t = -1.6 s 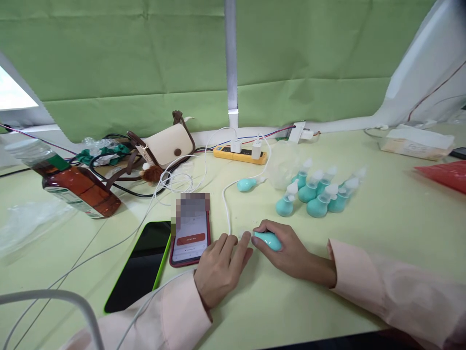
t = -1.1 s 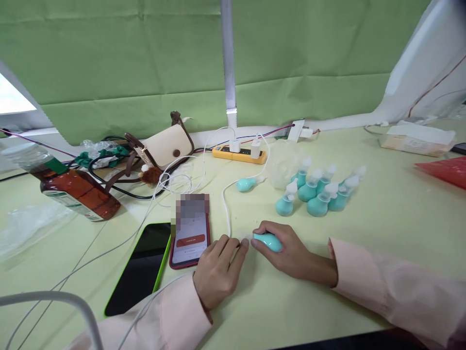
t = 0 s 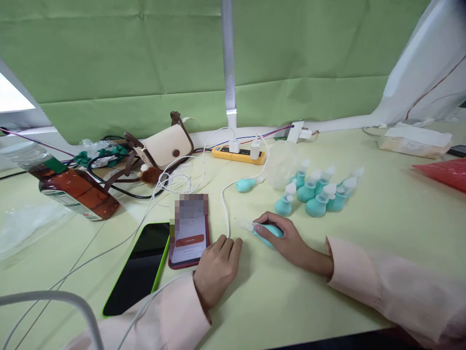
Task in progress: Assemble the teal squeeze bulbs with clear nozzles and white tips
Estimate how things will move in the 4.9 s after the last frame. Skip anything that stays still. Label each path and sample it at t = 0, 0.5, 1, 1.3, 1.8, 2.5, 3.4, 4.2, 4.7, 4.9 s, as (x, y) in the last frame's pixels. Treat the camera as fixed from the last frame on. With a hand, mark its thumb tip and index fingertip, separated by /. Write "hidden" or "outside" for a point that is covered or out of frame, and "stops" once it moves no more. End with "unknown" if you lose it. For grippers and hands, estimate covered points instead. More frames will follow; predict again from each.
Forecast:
teal squeeze bulb: (269, 233) (269, 248) (273, 262) (276, 239) (261, 232) stops
teal squeeze bulb: (283, 206) (283, 206) (283, 206) (283, 206) (283, 206) (283, 206) (283, 206) (307, 237) (265, 267) (266, 266)
clear plastic nozzle: (248, 226) (247, 250) (257, 276) (261, 282) (252, 249) (245, 243) (249, 246) (250, 247) hidden hidden
clear plastic nozzle: (288, 195) (288, 195) (288, 195) (288, 195) (288, 195) (288, 195) (288, 195) (295, 223) (251, 257) (253, 255)
white cone tip: (291, 188) (291, 188) (291, 188) (291, 188) (291, 188) (291, 188) (291, 188) (288, 215) (242, 248) (244, 244)
left hand: (236, 246)/(242, 243) (258, 257)/(247, 238) (269, 281)/(256, 275) (270, 291)/(256, 272) (242, 251)/(248, 239) (238, 253)/(242, 238) (229, 266)/(238, 251) (250, 257)/(245, 253) (252, 261)/(248, 275) (248, 261)/(247, 276)
right hand: (256, 226)/(258, 231) (258, 240)/(259, 251) (258, 264)/(262, 267) (268, 229)/(258, 239) (253, 236)/(247, 223) (266, 234)/(260, 224) (293, 212)/(313, 197) (283, 232)/(284, 217) (249, 270)/(245, 257) (251, 270)/(249, 259)

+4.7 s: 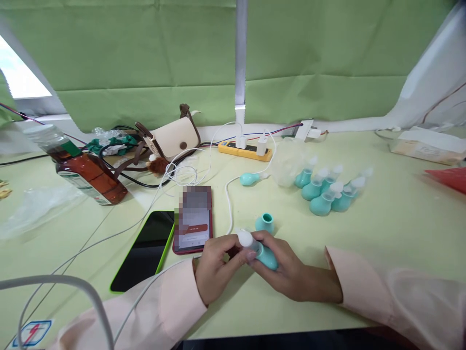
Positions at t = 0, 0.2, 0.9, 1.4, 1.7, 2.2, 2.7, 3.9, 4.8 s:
clear plastic nozzle: (253, 246) (255, 244) (257, 242) (259, 241) (258, 243) (259, 243) (262, 242) (260, 249) (266, 245)
white cone tip: (245, 237) (247, 233) (251, 233) (250, 238) (249, 239) (250, 237) (253, 238) (252, 250) (257, 242)
left hand: (254, 249)/(249, 263) (250, 249)/(248, 264) (251, 246)/(250, 257) (250, 247)/(246, 251) (250, 245)/(245, 252) (249, 244)/(247, 253) (251, 243)/(246, 256) (251, 250)/(242, 257) (253, 249)/(249, 255)
right hand: (250, 259)/(247, 246) (253, 258)/(252, 247) (252, 252)/(252, 243) (253, 247)/(252, 236) (253, 249)/(251, 237) (252, 251)/(250, 238) (255, 247)/(253, 236) (259, 245)/(253, 240) (257, 250)/(256, 240)

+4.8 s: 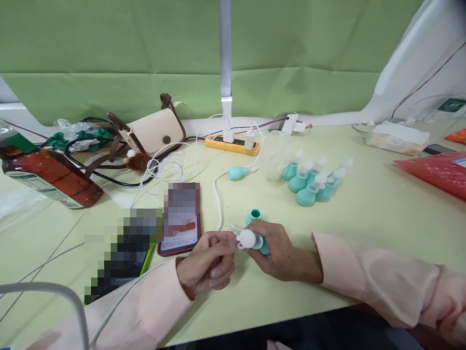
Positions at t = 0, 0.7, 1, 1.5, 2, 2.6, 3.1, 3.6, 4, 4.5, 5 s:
teal squeeze bulb: (262, 245) (276, 249) (264, 249) (262, 256) (274, 256) (262, 260) (264, 266) (262, 267) (263, 255) (282, 243) (268, 204)
clear plastic nozzle: (255, 241) (268, 245) (248, 242) (246, 252) (256, 253) (247, 259) (250, 270) (248, 270) (251, 275) (247, 257) (246, 245)
white cone tip: (246, 239) (260, 242) (236, 238) (228, 247) (234, 250) (231, 242) (227, 235) (227, 235) (227, 235) hidden hidden
left hand: (242, 247)/(238, 253) (230, 242)/(234, 247) (224, 238)/(234, 236) (243, 239)/(235, 268) (244, 252)/(241, 244) (253, 266)/(239, 264) (254, 281)/(245, 278) (249, 279)/(244, 280) (245, 276)/(246, 277) (246, 266)/(246, 259) (243, 251)/(247, 245)
right hand: (246, 246)/(245, 237) (262, 256)/(254, 242) (248, 249)/(246, 241) (247, 260)/(243, 251) (257, 259)/(252, 252) (255, 258)/(256, 261) (254, 271)/(256, 271) (247, 279)/(252, 273) (252, 266)/(254, 264) (283, 258)/(274, 244) (268, 205)/(268, 197)

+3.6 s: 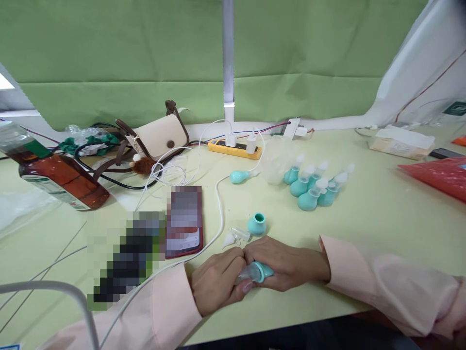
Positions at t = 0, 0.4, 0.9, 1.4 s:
teal squeeze bulb: (264, 271) (264, 259) (282, 247) (269, 208)
clear plastic nozzle: (250, 273) (252, 278) (249, 261) (247, 248)
left hand: (250, 282)/(246, 283) (246, 280)/(247, 281) (247, 270)/(247, 262) (244, 255)/(249, 248)
right hand: (248, 283)/(253, 277) (253, 270)/(256, 268) (284, 262)/(275, 247) (270, 209)/(269, 200)

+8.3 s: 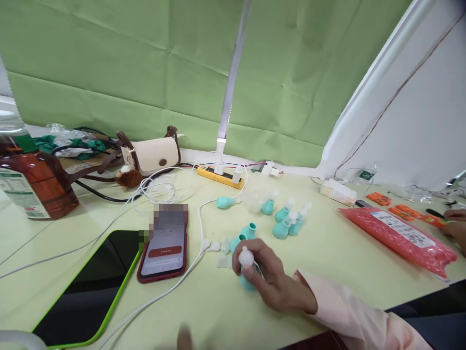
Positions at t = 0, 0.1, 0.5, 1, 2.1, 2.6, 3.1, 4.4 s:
teal squeeze bulb: (249, 279) (252, 278) (262, 276) hidden (255, 289) (262, 283) (273, 280) (258, 282)
clear plastic nozzle: (247, 265) hidden hidden hidden (249, 259) (245, 256) (254, 260) (242, 265)
white cone tip: (246, 257) hidden hidden hidden (232, 220) stops

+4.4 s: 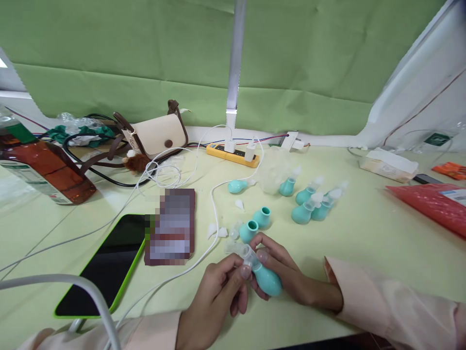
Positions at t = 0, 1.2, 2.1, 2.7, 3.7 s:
teal squeeze bulb: (267, 279) (272, 267) (269, 271) (275, 281) (260, 293)
clear plastic nozzle: (250, 258) (253, 251) (252, 248) (251, 255) (249, 273)
left hand: (249, 264)/(255, 289) (250, 258)/(254, 270) (249, 256)/(247, 264) (251, 266)/(245, 240) (251, 284)/(257, 260)
right hand: (258, 251)/(254, 257) (264, 257)/(260, 256) (261, 242)/(263, 251) (255, 243)/(252, 259) (263, 283)/(256, 278)

